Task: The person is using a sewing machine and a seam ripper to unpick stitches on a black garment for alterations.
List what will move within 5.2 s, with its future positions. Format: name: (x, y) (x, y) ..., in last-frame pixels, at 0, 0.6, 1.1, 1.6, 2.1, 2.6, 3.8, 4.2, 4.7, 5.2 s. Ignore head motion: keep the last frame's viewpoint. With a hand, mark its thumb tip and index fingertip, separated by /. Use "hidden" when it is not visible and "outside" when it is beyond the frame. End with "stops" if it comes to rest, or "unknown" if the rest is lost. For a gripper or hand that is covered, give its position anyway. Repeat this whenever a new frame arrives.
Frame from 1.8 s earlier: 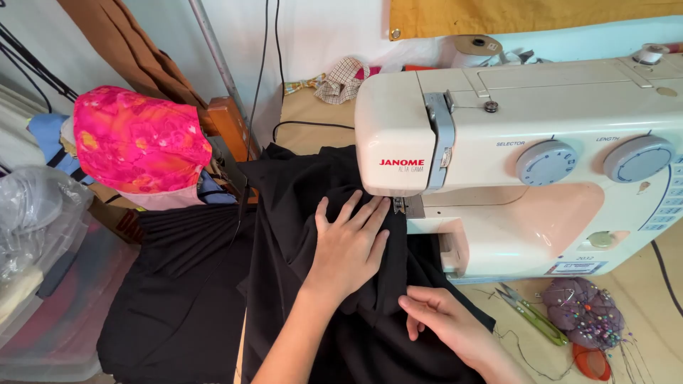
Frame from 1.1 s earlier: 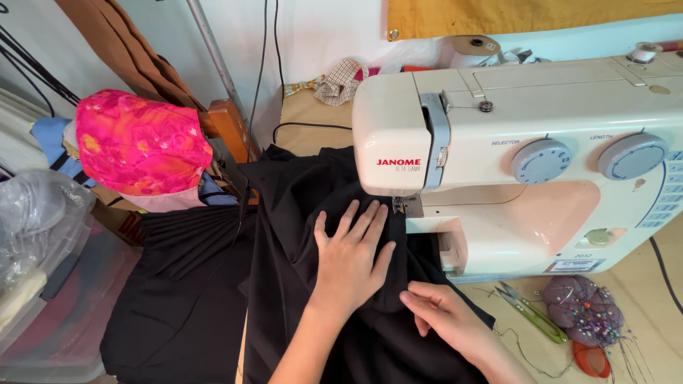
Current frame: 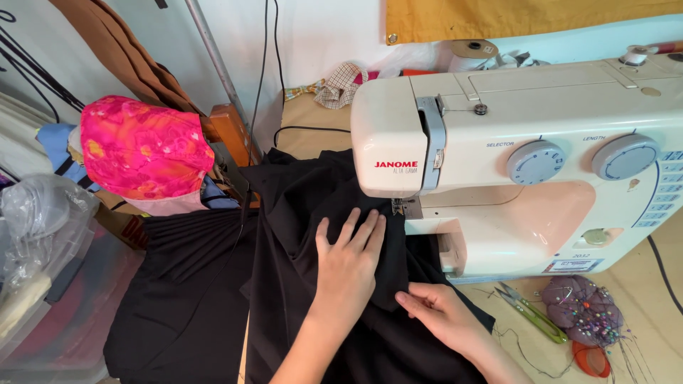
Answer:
left hand: (356, 251)/(380, 217) (390, 233)/(380, 201) (382, 228)/(377, 196) (378, 217)/(374, 196) (382, 228)/(378, 208) (392, 237)/(381, 210) (392, 241)/(378, 211) (377, 233)/(378, 204) (377, 228)/(379, 206) (375, 224)/(374, 213)

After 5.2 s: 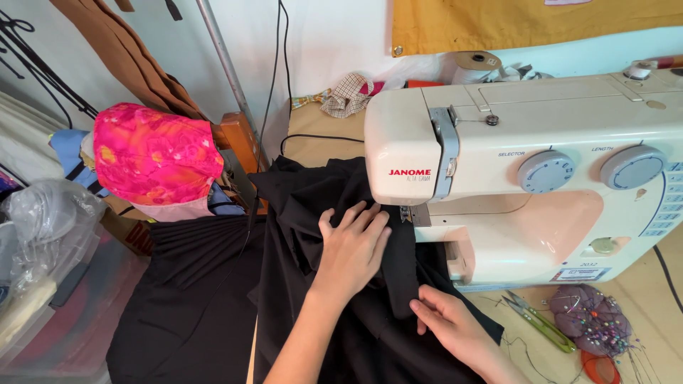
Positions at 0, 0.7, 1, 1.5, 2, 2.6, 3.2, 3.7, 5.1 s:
green thread snips: (540, 323) (540, 323) (540, 323) (540, 323) (540, 323) (540, 323) (540, 323) hidden (454, 278)
left hand: (385, 230)/(383, 219) (401, 239)/(382, 202) (400, 236)/(381, 200) (393, 238)/(390, 221) (399, 294)/(406, 266) (405, 272)/(411, 268) (391, 282)/(398, 281) (389, 285)/(404, 282) (396, 256)/(393, 255)
right hand: (412, 300)/(428, 319) (405, 303)/(405, 328) (411, 303)/(405, 324) (410, 287)/(422, 315) (415, 285)/(412, 306) (418, 288)/(413, 311) (426, 309)/(420, 301) (490, 313)/(493, 320) (455, 283)/(434, 265)

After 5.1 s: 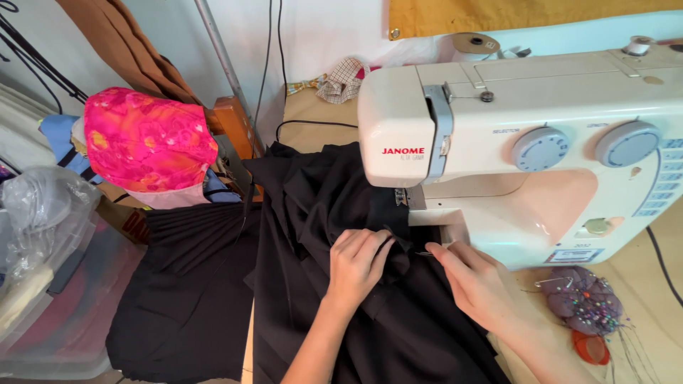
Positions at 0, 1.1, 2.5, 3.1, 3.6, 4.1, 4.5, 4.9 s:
green thread snips: (448, 258) (425, 256) (499, 289) (497, 283) (496, 277) stops
left hand: (391, 237)/(388, 236) (389, 234)/(386, 235) (370, 266)/(380, 272) (376, 259)/(383, 274) (359, 256)/(383, 245) (375, 240)/(381, 248) (361, 264)/(385, 246) (359, 252)/(380, 243)
right hand: (449, 264)/(428, 246) (409, 254)/(423, 258) (488, 289)/(491, 295) (444, 270)/(443, 255) (419, 266)/(413, 267) (418, 269)/(413, 268) (418, 268)/(406, 267) (412, 274)/(409, 274)

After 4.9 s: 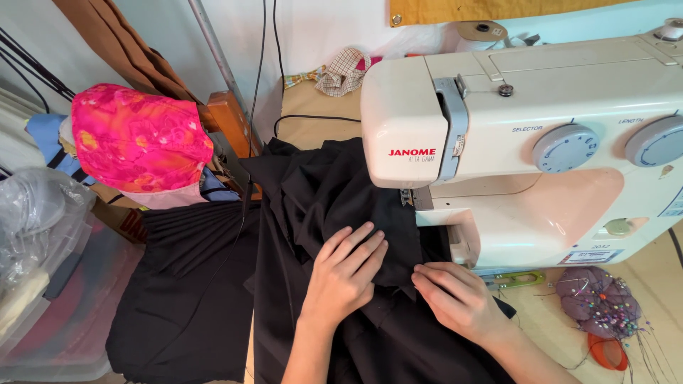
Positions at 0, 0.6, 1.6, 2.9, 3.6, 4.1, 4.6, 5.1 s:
left hand: (362, 255)/(385, 245) (360, 271)/(384, 239) (381, 243)/(399, 233) (360, 224)/(393, 201) (361, 214)/(388, 193) (356, 211)/(387, 190) (366, 212)/(385, 198) (372, 224)/(381, 210)
right hand: (419, 278)/(416, 278) (423, 274)/(415, 271) (424, 251)/(408, 247) (575, 221)/(613, 233) (581, 228)/(601, 242) (568, 233)/(582, 241) (396, 285)/(392, 256) (454, 243)/(448, 250)

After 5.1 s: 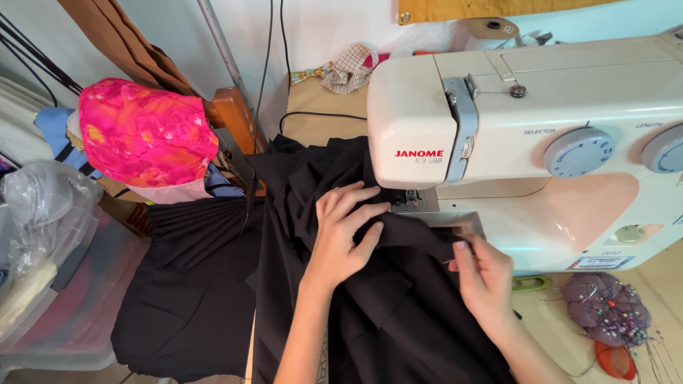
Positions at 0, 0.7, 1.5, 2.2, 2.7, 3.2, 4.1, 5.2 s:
left hand: (378, 222)/(388, 208) (369, 220)/(381, 211) (405, 230)/(410, 213) (398, 221)/(379, 233) (399, 218)/(398, 212) (378, 220)/(396, 202) (374, 214)/(397, 205) (372, 220)/(399, 206)
right hand: (460, 243)/(454, 250) (451, 237)/(449, 244) (431, 237)/(430, 228) (419, 255)/(431, 247) (414, 250)/(413, 223) (420, 243)/(422, 211) (462, 162)/(459, 148) (613, 231)/(633, 231)

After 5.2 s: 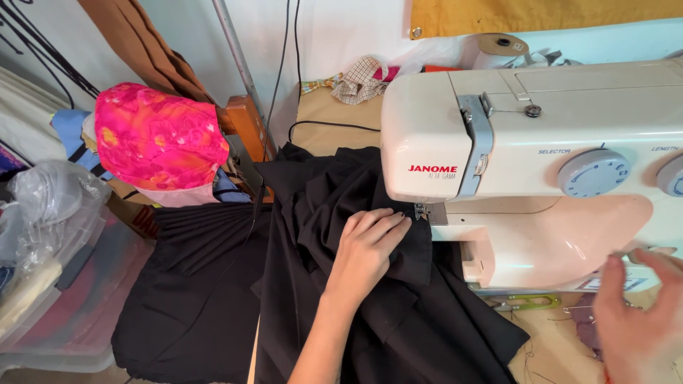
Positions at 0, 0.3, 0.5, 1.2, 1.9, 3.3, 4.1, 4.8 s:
left hand: (379, 232)/(407, 219) (385, 233)/(407, 219) (386, 230)/(406, 219) (404, 240)/(407, 217) (389, 234)/(404, 214) (368, 231)/(396, 214) (395, 241)/(405, 221) (360, 227)/(389, 213)
right hand: (622, 252)/(643, 253) (620, 261)/(632, 258) (628, 259)/(632, 257) (628, 260)/(625, 267) (434, 254)/(429, 251) (418, 281)/(427, 294) (430, 270)/(445, 295) (416, 284)/(431, 298)

